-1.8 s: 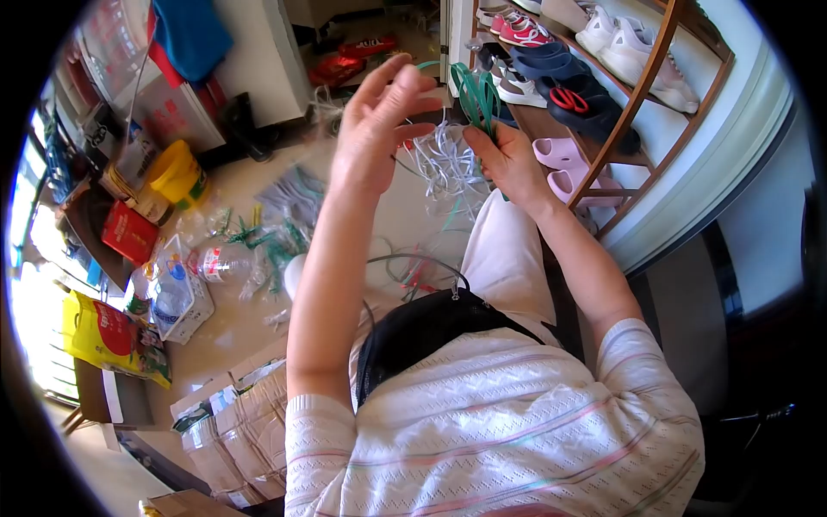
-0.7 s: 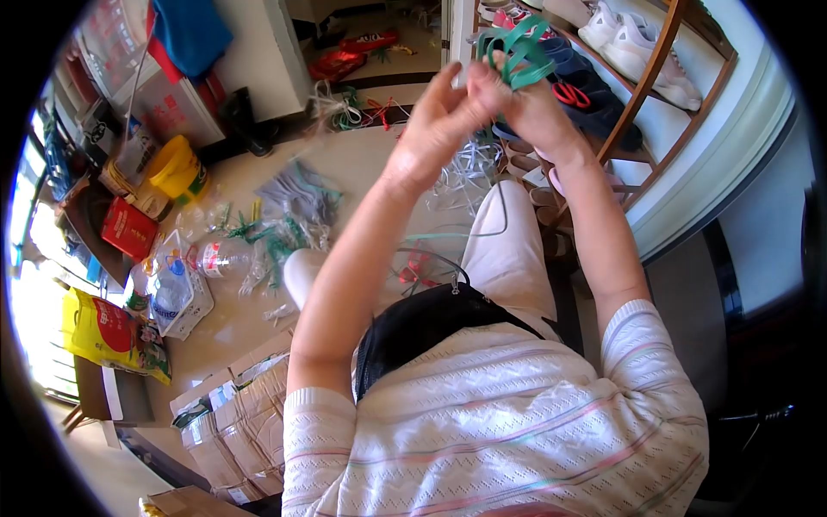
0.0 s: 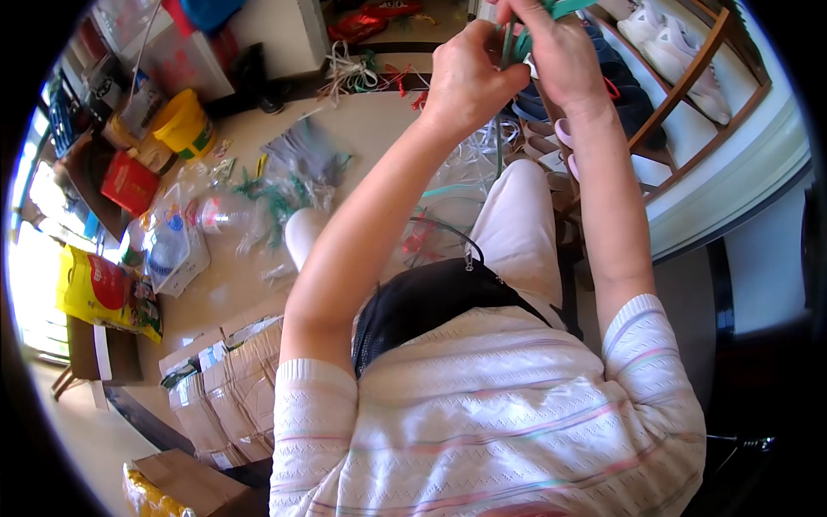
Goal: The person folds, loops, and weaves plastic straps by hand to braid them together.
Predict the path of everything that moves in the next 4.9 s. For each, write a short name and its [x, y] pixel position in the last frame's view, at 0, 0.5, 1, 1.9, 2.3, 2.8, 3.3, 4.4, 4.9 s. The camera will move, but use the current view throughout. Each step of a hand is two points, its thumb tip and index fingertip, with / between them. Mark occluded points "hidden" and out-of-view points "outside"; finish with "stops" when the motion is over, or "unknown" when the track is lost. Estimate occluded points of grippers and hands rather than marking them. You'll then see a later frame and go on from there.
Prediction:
green plastic strap bundle: [540, 19] [547, 34] [508, 57] [441, 100] [453, 92] [482, 70] [502, 50] [510, 109] [492, 197]
left hand: [521, 70]/[500, 43] [521, 86]/[516, 76] [481, 37]/[470, 44] outside/[382, 14] outside/[443, 4] outside/[462, 1] [487, 156]/[491, 139] [475, 137]/[476, 140] [471, 131]/[469, 127]
right hand: outside/[501, 5] outside/[528, 7] [533, 36]/[493, 32] [498, 95]/[490, 70] [588, 51]/[557, 41] [470, 89]/[465, 112] [501, 68]/[509, 75] [534, 145]/[537, 137] [507, 197]/[499, 187]

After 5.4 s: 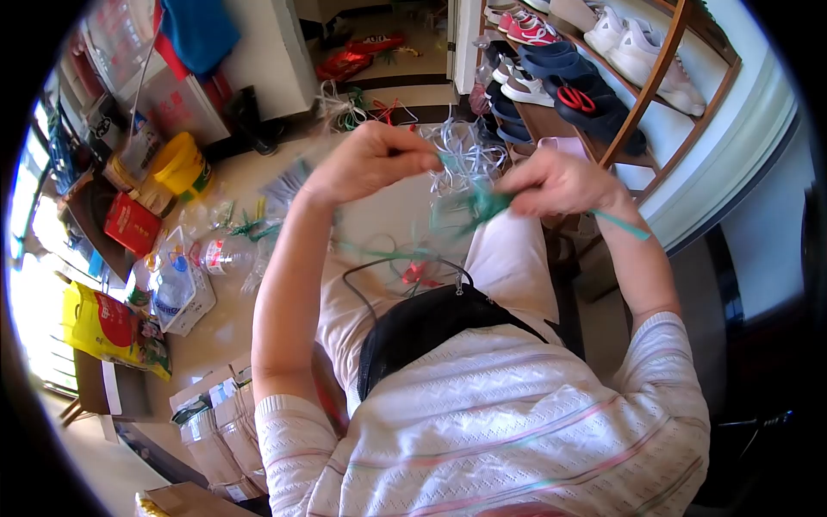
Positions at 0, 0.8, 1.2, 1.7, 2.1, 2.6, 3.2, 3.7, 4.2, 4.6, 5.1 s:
green plastic strap bundle: [483, 204] [478, 222] [487, 128] [489, 108] [493, 233] [492, 159] [489, 200] [473, 218] [473, 188] [488, 145] [479, 250]
left hand: [433, 158]/[435, 166] [470, 185]/[472, 174] [473, 184]/[472, 173] [505, 207]/[503, 194] [471, 184]/[474, 178] [496, 250]/[511, 236] [359, 121]/[412, 132] [442, 162]/[458, 155] [461, 155]/[452, 125] [498, 203]/[505, 206] [451, 207]/[459, 200]
right hand: [516, 193]/[496, 193] [500, 226]/[487, 218] [499, 140]/[507, 130] [501, 122]/[512, 107] [517, 229]/[504, 230] [501, 165]/[501, 150] [515, 201]/[510, 193] [493, 210]/[496, 217] [502, 180]/[497, 193] [501, 153]/[512, 156] [498, 245]/[499, 234]

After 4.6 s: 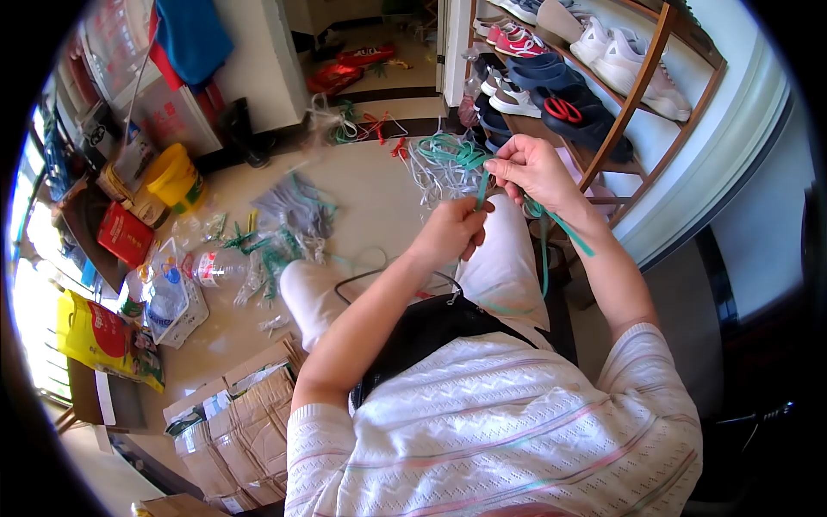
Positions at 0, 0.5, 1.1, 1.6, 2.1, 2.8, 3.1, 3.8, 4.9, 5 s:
green plastic strap bundle: [476, 158] [467, 260] [474, 141] [478, 206] [473, 242] [467, 250] [470, 158] [471, 208] [461, 161] [457, 159]
left hand: [486, 214]/[493, 217] [439, 219]/[447, 212] [491, 218]/[493, 217] [459, 180]/[469, 171] [469, 193]/[463, 193] [482, 205]/[465, 202] [502, 198]/[504, 223] [488, 196]/[487, 204] [504, 208]/[503, 216] [500, 213]/[496, 211]
right hand: [487, 166]/[498, 168] [486, 255]/[487, 244] [493, 160]/[493, 151] [510, 208]/[509, 200] [497, 235]/[498, 233] [487, 242]/[487, 234] [507, 167]/[514, 166] [519, 208]/[517, 205] [509, 165]/[515, 167] [506, 164]/[514, 162]

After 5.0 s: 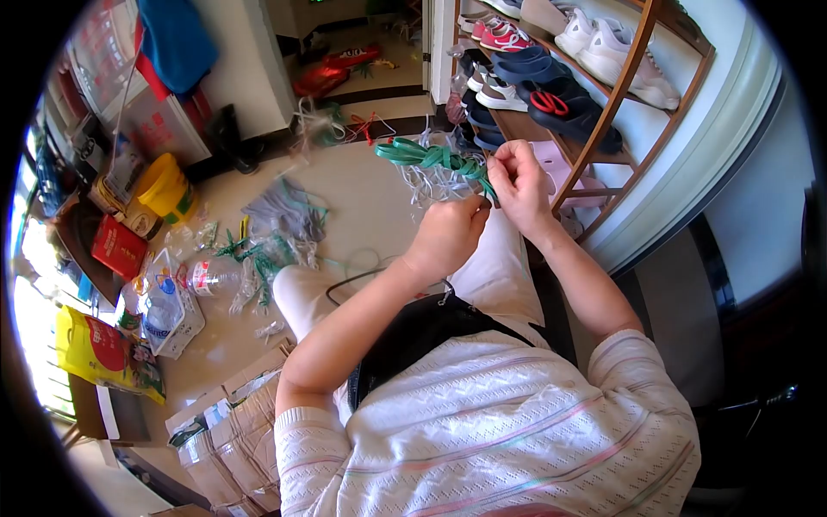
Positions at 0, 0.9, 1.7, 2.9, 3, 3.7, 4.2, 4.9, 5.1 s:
green plastic strap bundle: [442, 158] [416, 213] [409, 255] [453, 151] [452, 153] [447, 155] [443, 159] [445, 157] [448, 150]
left hand: [488, 210]/[484, 208] [464, 196]/[469, 192] [423, 201]/[418, 199] [453, 208]/[452, 201] [449, 199]/[452, 197] [441, 195]/[444, 201] [442, 187]/[444, 192] [439, 188]/[434, 187] [438, 186]/[443, 192]
right hand: [492, 160]/[500, 158] [465, 206]/[465, 203] [452, 265]/[452, 238] [485, 170]/[478, 201] [483, 171]/[474, 204] [476, 176]/[465, 186] [471, 179]/[461, 193] [472, 181]/[470, 210] [477, 178]/[456, 201]

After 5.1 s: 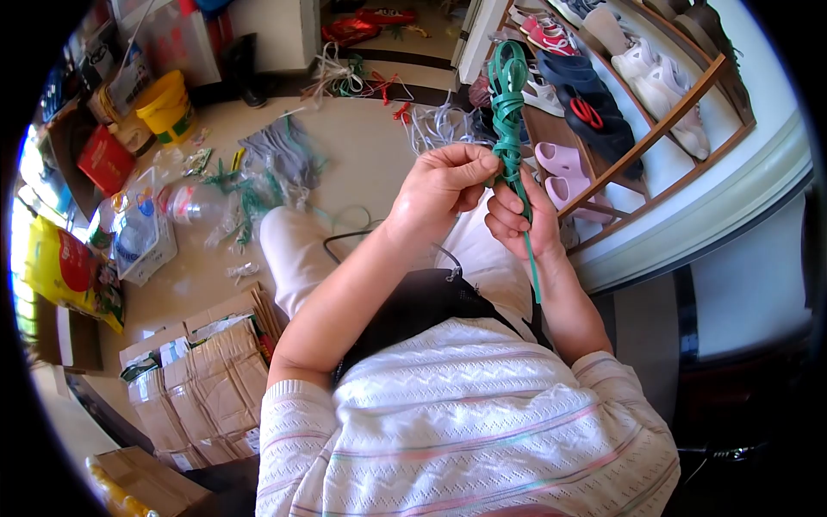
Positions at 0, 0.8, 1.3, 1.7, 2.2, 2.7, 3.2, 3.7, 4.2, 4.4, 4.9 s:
green plastic strap bundle: [509, 127] [515, 131] [520, 125] [525, 125] [524, 127] [505, 131] [496, 137] [481, 147] [464, 152] [478, 153] [365, 157]
left hand: [491, 159]/[493, 166] [488, 164]/[489, 176] [484, 163]/[484, 167] [500, 175]/[499, 182] [505, 165]/[503, 177] [490, 157]/[482, 148] [472, 148]/[472, 162] [448, 142]/[453, 157] [413, 118]/[420, 132] [418, 120]/[438, 130] [352, 145]/[360, 161]
right hand: [528, 163]/[501, 179] [525, 173]/[500, 184] [527, 166]/[501, 171] [534, 166]/[506, 176] [529, 165]/[504, 180] [519, 171]/[495, 182] [511, 176]/[492, 186] [500, 180]/[487, 187] [495, 195]/[480, 182] [484, 196]/[485, 178] [480, 210]/[480, 195]

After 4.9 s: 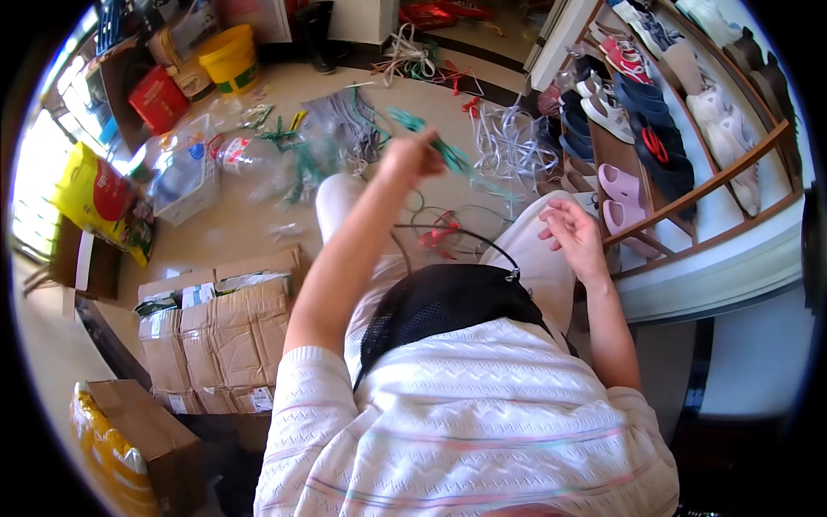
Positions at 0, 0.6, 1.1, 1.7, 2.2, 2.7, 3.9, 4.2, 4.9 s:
green plastic strap bundle: [430, 142] [304, 165] stops
loose green plastic strap: [468, 212] [468, 212] [468, 212] [468, 212] [478, 234] [452, 139] [480, 131] [484, 144] [454, 130]
left hand: [431, 127]/[436, 145] [401, 156]/[404, 156] [413, 121]/[415, 123] [418, 101]/[419, 103] [429, 108]/[428, 109] [444, 110]/[441, 107] [477, 119]/[477, 120] [460, 106]/[460, 108] [440, 84]/[448, 87]
right hand: [549, 218]/[549, 203] [559, 202]/[545, 206] [600, 128]/[605, 121] [475, 212]/[476, 212] [483, 247]/[483, 238] [459, 147]/[461, 153] [486, 117]/[482, 108] [520, 103]/[518, 104] [487, 112]/[488, 107]

